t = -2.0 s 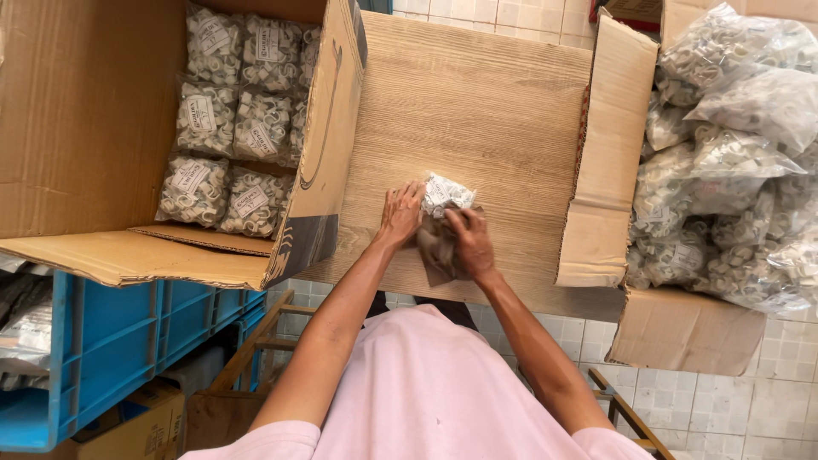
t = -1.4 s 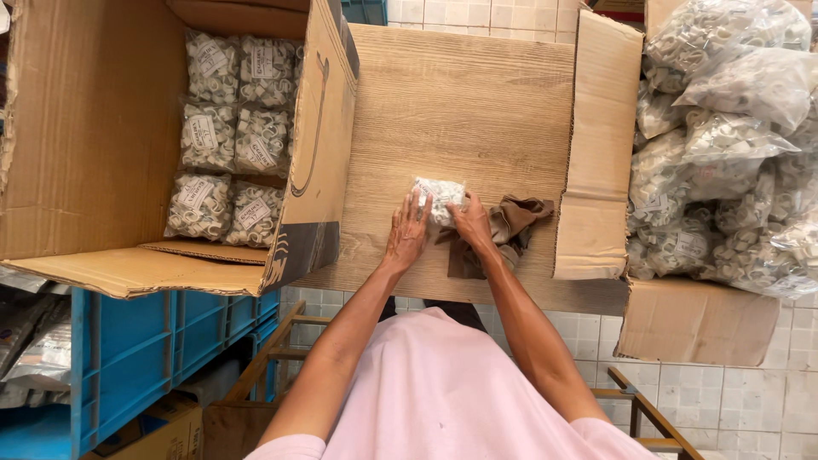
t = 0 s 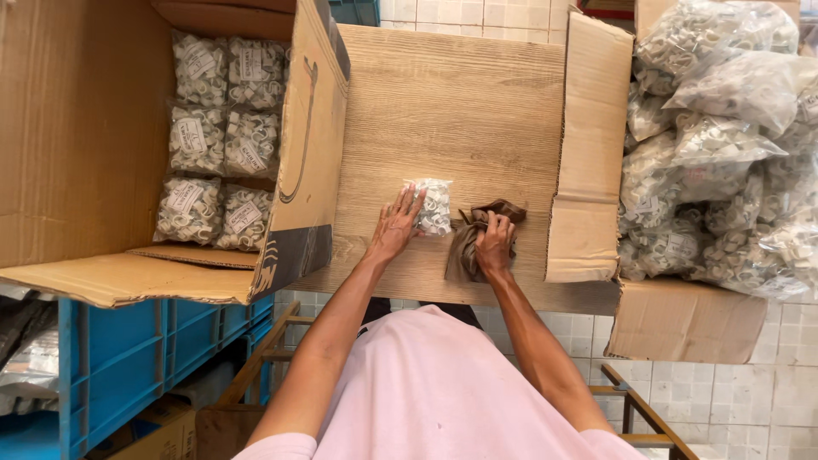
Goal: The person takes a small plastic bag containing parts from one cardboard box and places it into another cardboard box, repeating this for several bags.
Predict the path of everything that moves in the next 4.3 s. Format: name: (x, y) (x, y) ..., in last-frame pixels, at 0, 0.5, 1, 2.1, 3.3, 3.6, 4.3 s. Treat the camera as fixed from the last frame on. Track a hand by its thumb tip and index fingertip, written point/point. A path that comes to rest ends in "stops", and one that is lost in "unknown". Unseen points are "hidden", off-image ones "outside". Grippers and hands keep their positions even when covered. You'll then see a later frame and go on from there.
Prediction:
brown cloth rag: (483, 238) (469, 227) (464, 212) (479, 247) (475, 242) (477, 227) (480, 216)
left hand: (421, 237)/(425, 191) (420, 237)/(428, 194) (420, 236)/(427, 192) (422, 235)/(429, 192) (414, 223)/(429, 192) (415, 212)/(442, 200) (429, 234)/(428, 196)
right hand: (480, 231)/(490, 210) (464, 227)/(451, 204) (452, 208)/(441, 184) (461, 253)/(443, 239) (454, 250)/(439, 230) (457, 229)/(448, 203) (470, 216)/(461, 192)

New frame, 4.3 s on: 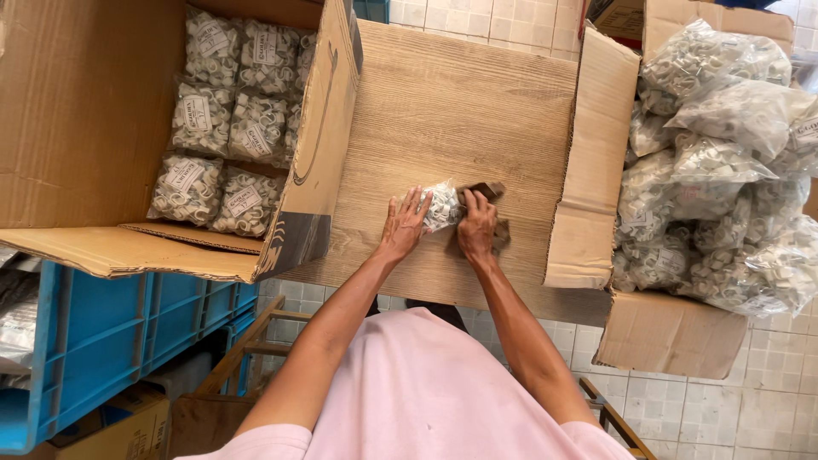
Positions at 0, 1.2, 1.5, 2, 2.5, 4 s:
brown cloth rag: (482, 217) (486, 221) (480, 229) (480, 239) (489, 249) (481, 231)
right hand: (472, 217)/(464, 192) (472, 220)/(463, 193) (465, 232)/(454, 206) (461, 245)/(447, 225) (470, 250)/(456, 233) (443, 224)/(446, 206)

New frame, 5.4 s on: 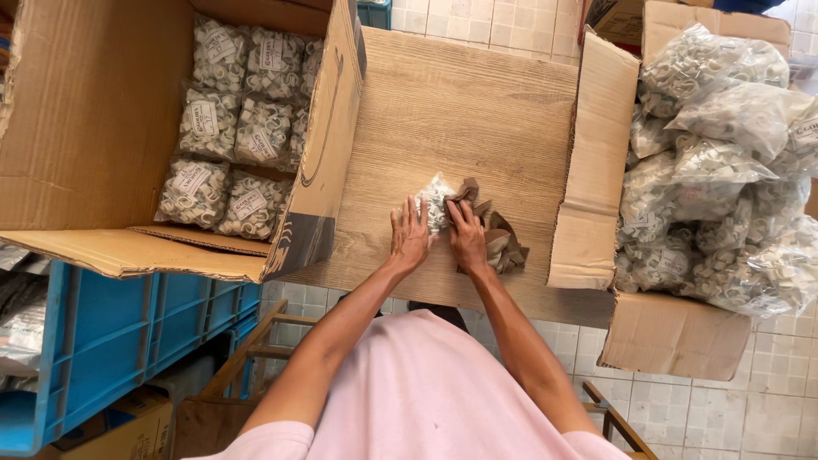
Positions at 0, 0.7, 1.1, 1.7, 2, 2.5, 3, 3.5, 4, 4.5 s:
brown cloth rag: (491, 231) (503, 244) (499, 244) (487, 235) (480, 230) (476, 226) (483, 229) (484, 239) (489, 237) (503, 237)
left hand: (434, 238)/(424, 201) (417, 232)/(435, 204) (416, 236)/(433, 203) (420, 235)/(423, 196) (418, 237)/(419, 197) (417, 235)/(419, 201) (432, 238)/(409, 197) (424, 236)/(417, 195) (425, 234)/(419, 194) (419, 240)/(414, 201)
right hand: (449, 225)/(447, 202) (469, 229)/(467, 213) (465, 242)/(458, 222) (437, 241)/(431, 226) (423, 220)/(419, 207) (425, 213)/(419, 197) (448, 207)/(449, 186) (445, 222)/(438, 209) (443, 234)/(434, 221) (431, 238)/(458, 196)

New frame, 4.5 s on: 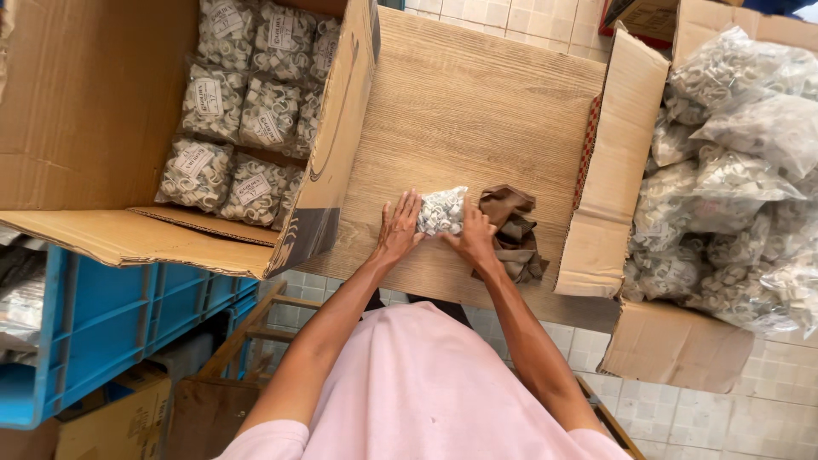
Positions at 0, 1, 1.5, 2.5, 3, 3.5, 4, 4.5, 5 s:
small clear bag of white clips: (441, 211) (469, 225) (190, 67) (251, 194) (268, 203) (259, 189) stops
left hand: (423, 236)/(420, 197) (459, 237)/(438, 174) (209, 15)/outside (240, 169)/(253, 169) (299, 159)/(300, 163) (259, 83)/(261, 73) (276, 122)/(269, 75) (519, 243)/(525, 204) (662, 263)/(696, 240)
right hand: (435, 236)/(466, 195) (484, 226)/(484, 194) (208, 67)/(246, 26) (259, 182)/(281, 173) (279, 189)/(293, 175) (246, 122)/(258, 111) (345, 136)/(348, 89) (595, 259)/(609, 227) (697, 291)/(715, 271)

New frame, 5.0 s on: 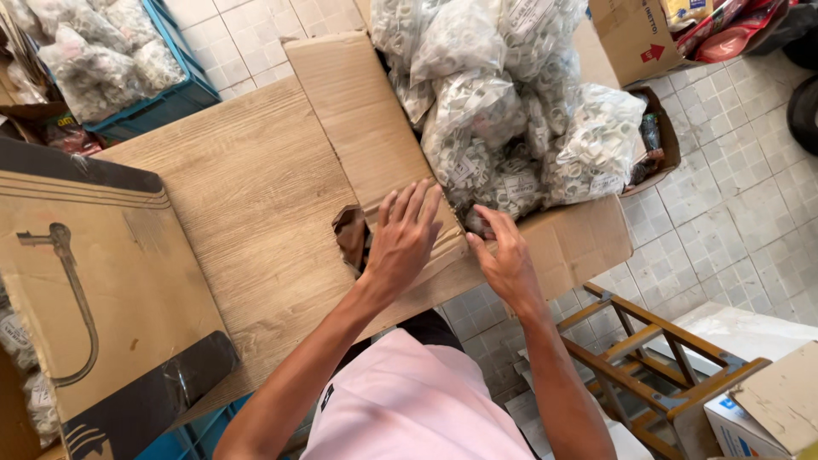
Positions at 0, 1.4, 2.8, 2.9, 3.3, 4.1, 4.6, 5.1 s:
brown cloth rag: (353, 239) (353, 239) (353, 239) (353, 239) (368, 251) (363, 273) (355, 273) (362, 288)
small clear bag of white clips: (481, 222) (385, 285) (290, 286) stops
left hand: (440, 223)/(441, 190) (374, 312)/(364, 280) (300, 314)/(280, 275) stops
right hand: (470, 234)/(474, 206) (416, 303)/(404, 239) (326, 302)/(297, 281) (329, 304)/(302, 279) (332, 269)/(336, 217) (334, 281)/(312, 260) (326, 275)/(302, 257) (321, 301)/(301, 291)

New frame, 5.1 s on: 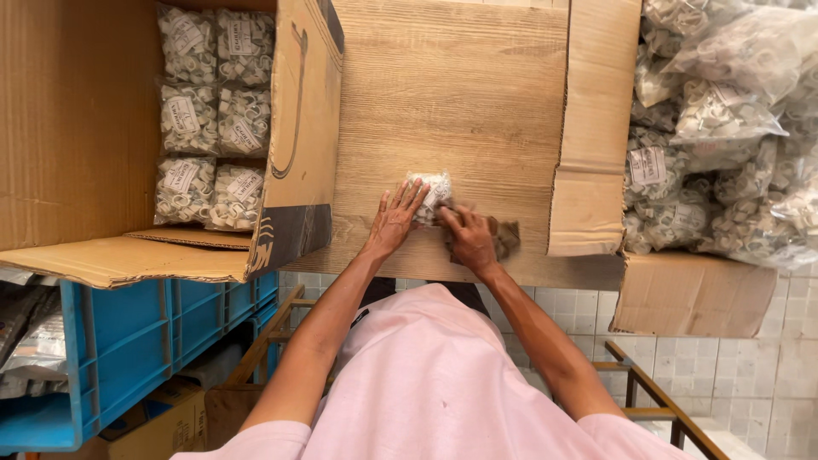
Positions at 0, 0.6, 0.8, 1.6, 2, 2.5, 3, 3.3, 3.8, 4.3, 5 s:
brown cloth rag: (481, 234) (488, 218) (489, 220) (482, 214) (475, 213) (473, 220) (472, 218) (489, 218) (493, 225) (495, 229) (475, 225)
left hand: (418, 229)/(428, 187) (413, 217)/(437, 188) (428, 215)/(427, 183) (423, 218)/(423, 179) (423, 219)/(423, 179) (422, 218)/(422, 179) (422, 219)/(423, 180) (422, 220)/(424, 181) (423, 220)/(425, 180) (424, 220)/(426, 180) (418, 204)/(443, 190)
right hand: (449, 226)/(439, 207) (479, 209)/(475, 178) (481, 208)/(477, 174) (465, 199)/(457, 176) (463, 197)/(456, 171) (458, 209)/(443, 188) (452, 211)/(439, 192) (470, 201)/(459, 181) (463, 211)/(455, 196) (455, 222)/(451, 207) (458, 214)/(447, 192)

